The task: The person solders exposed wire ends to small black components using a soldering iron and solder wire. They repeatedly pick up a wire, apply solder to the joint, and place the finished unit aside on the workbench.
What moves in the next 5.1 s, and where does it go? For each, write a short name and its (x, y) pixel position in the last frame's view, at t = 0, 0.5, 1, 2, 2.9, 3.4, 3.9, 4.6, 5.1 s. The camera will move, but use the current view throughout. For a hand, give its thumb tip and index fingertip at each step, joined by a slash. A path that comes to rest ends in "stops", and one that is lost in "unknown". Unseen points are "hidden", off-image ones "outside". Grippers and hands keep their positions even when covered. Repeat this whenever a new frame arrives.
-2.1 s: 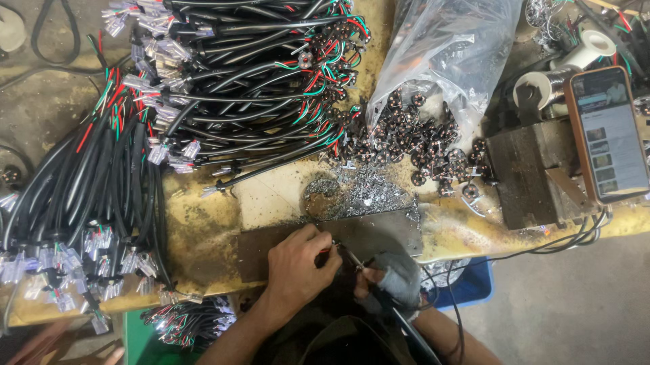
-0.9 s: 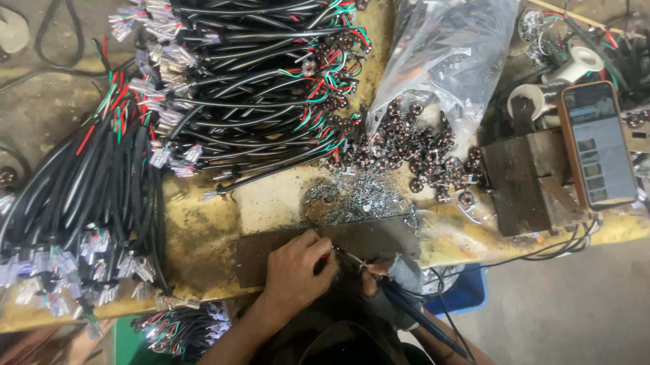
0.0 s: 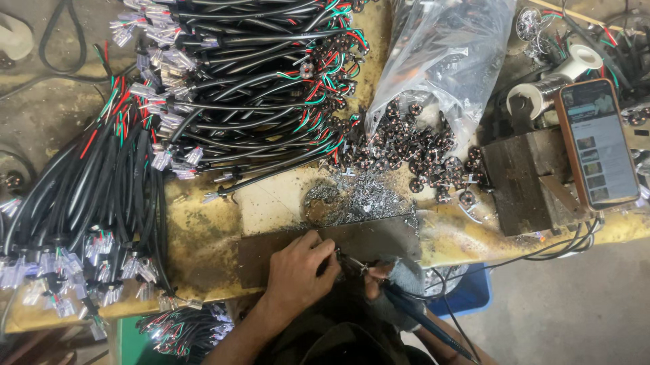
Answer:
blue-handled soldering iron: (399, 298) (398, 299) (397, 302) (398, 301) (400, 250) (400, 264) (385, 271) (385, 267) (373, 269)
black cable with colored wire ends: (323, 267) (320, 266) (321, 266) (322, 265) (323, 266) (324, 266) (325, 267) (302, 226) hidden
small round black component: (338, 251) (338, 251) (338, 251) (338, 251) (338, 251) (338, 251) (338, 251) (333, 231) hidden
left hand: (334, 259)/(328, 254) (332, 260)/(327, 255) (332, 259)/(327, 254) (334, 258)/(328, 253) (335, 260)/(330, 253) (335, 258)/(328, 253) (336, 260)/(329, 255) (296, 236)/(293, 223) (170, 240)/(156, 237)
right hand: (367, 278)/(370, 273) (367, 270)/(370, 273) (367, 274)/(371, 274) (376, 278)/(368, 271) (396, 246)/(386, 227) (393, 237)/(385, 216) (349, 251)/(371, 237) (349, 250)/(360, 239) (344, 248)/(363, 238)

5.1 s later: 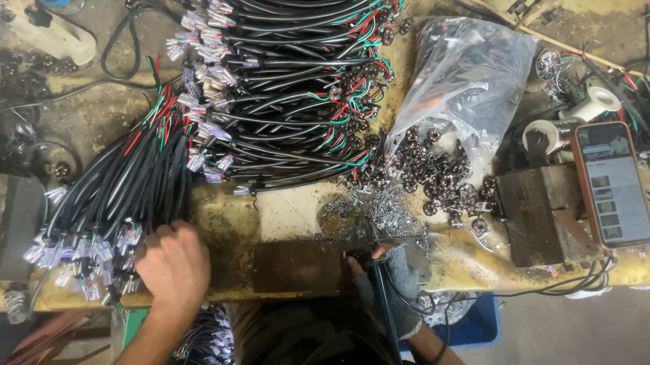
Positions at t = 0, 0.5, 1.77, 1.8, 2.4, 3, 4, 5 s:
blue-handled soldering iron: (381, 287) (379, 290) (400, 286) (400, 286) (403, 285) (398, 298) (396, 299) (401, 332)
black cable with colored wire ends: hidden (120, 190) (342, 282) (340, 284) (325, 277) (323, 282) (314, 255) (330, 277)
left hand: (190, 239)/(177, 235) (130, 218)/(124, 219) (323, 308)/(317, 307) (322, 311)/(315, 312) (346, 270)/(342, 264) (349, 269)/(346, 256) (330, 244)/(321, 244) (345, 272)/(339, 266)
right hand: (354, 263)/(374, 255) (351, 260)/(372, 257) (370, 259)/(391, 253) (368, 260)/(391, 253) (359, 269)/(386, 256) (359, 273)/(357, 272) (367, 281)/(383, 272) (383, 297)/(385, 300)

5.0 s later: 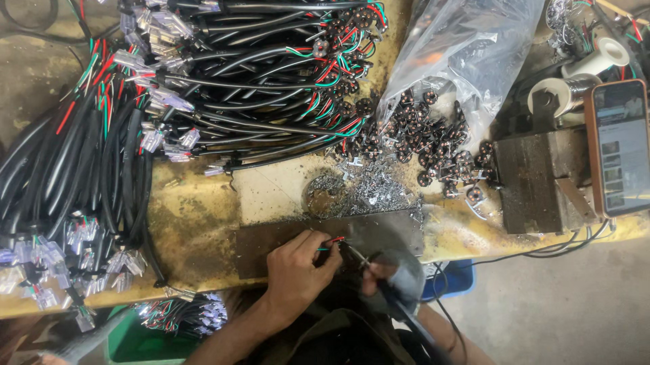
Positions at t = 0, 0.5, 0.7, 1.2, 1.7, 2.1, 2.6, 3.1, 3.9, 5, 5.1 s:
blue-handled soldering iron: (391, 299) (397, 298) (405, 290) (396, 300) (408, 289) (409, 288) (397, 282) (383, 267) (391, 252) (390, 254) (388, 258)
black cable with colored wire ends: (320, 254) (321, 254) (321, 254) (324, 254) (326, 255) (326, 254) (326, 252) (328, 249) (332, 242) (322, 255) (321, 256)
left hand: (335, 248)/(329, 243) (339, 247)/(330, 242) (337, 245)/(329, 242) (337, 245)/(329, 242) (337, 246)/(330, 242) (340, 246)/(330, 242) (340, 245)/(329, 241) (340, 243)/(329, 242) (346, 240)/(331, 231) (339, 240)/(334, 236) (337, 241)/(334, 236)
right hand: (373, 266)/(375, 270) (378, 265)/(380, 264) (384, 264)/(387, 262) (377, 263)/(377, 262) (385, 260)/(386, 266) (381, 259)/(384, 266) (360, 251)/(369, 240) (341, 246)/(354, 240) (349, 230)/(371, 219) stops

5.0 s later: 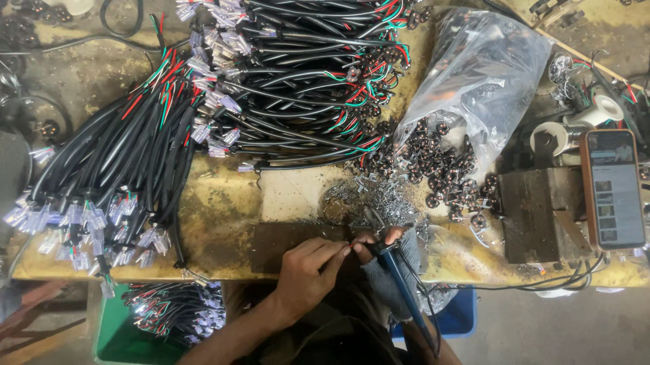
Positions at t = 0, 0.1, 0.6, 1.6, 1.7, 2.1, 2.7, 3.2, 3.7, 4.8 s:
blue-handled soldering iron: (394, 272) (391, 276) (385, 285) (369, 285) (371, 287) (378, 315) (393, 309) (389, 320) (400, 308) (422, 271)
black cable with colored wire ends: (329, 264) (327, 264) (316, 240) (311, 259) (314, 260) (316, 261) stops
left hand: (347, 249)/(343, 245) (345, 250)/(343, 245) (331, 229)/(320, 232) (329, 253)/(323, 250) stops
right hand: (356, 247)/(381, 239) (355, 246)/(379, 240) (348, 254)/(369, 249) (339, 263)/(354, 252) (345, 267)/(367, 248) (362, 282)/(360, 287) (370, 280)/(377, 274) (370, 281)/(374, 279) (370, 279)/(375, 277) (375, 244)/(383, 235)

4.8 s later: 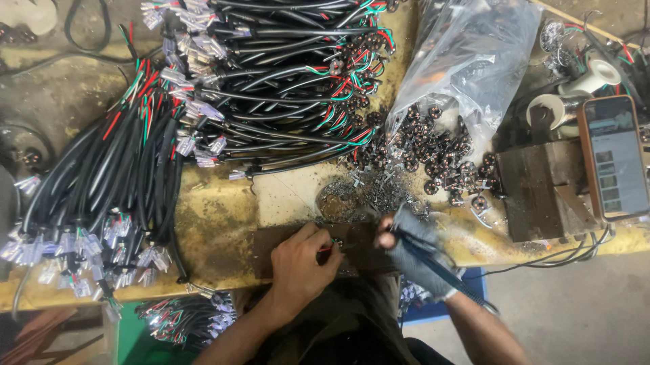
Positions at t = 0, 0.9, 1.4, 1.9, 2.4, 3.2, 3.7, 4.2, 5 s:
blue-handled soldering iron: (427, 259) (397, 252) (412, 259) (386, 266) (383, 266) (384, 262) (431, 256) (395, 269) (400, 273)
black cable with colored wire ends: (323, 255) (324, 256) (331, 256) (328, 256) (293, 247) hidden hidden hidden hidden
black cable with colored wire ends: hidden hidden hidden hidden hidden hidden (366, 261) (349, 265) (322, 263)
left hand: (337, 248)/(326, 250) (338, 246)/(326, 248) (344, 244)/(334, 247) (341, 246)/(329, 249) (296, 251)/(295, 238) (165, 220)/(152, 217) (338, 284)/(332, 279) (346, 272)/(338, 289) (340, 256)/(338, 257)
right hand: (377, 236)/(384, 226) (390, 242)/(380, 224) (377, 235)/(398, 215) (350, 246)/(372, 232) (350, 245)/(373, 231) (348, 241)/(373, 226) (396, 232)/(409, 226) (358, 264)/(372, 246) (356, 262)/(372, 250)

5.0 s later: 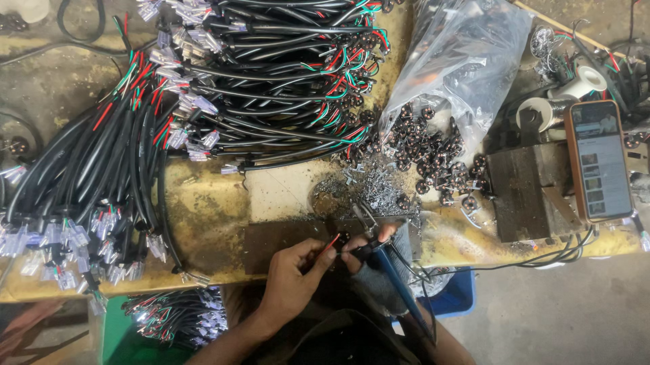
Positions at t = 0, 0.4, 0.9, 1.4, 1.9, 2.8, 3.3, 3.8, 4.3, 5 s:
blue-handled soldering iron: (390, 272) (380, 281) (386, 271) (371, 277) (395, 301) (390, 313) (393, 313) (398, 296) (385, 261) (405, 267)
black cable with colored wire ends: (313, 261) (311, 263) (305, 263) (311, 243) (315, 263) (321, 259) (322, 257) (323, 254) (334, 250) (349, 246)
left hand: (331, 253)/(329, 255) (335, 250)/(332, 237) (330, 255)/(328, 246) (326, 237)/(319, 231) (333, 253)/(328, 247) (336, 255)/(330, 247) (335, 255)/(330, 248) (339, 252)/(331, 248) (337, 261)/(333, 244) (338, 253)/(339, 242)
right hand: (347, 260)/(364, 249) (351, 257)/(353, 253) (344, 251)/(352, 247) (348, 255)/(356, 246) (368, 272)/(377, 267) (371, 283)/(374, 281) (372, 285)/(377, 282) (371, 272)/(385, 265) (342, 236)/(344, 236) (365, 247)/(370, 240)

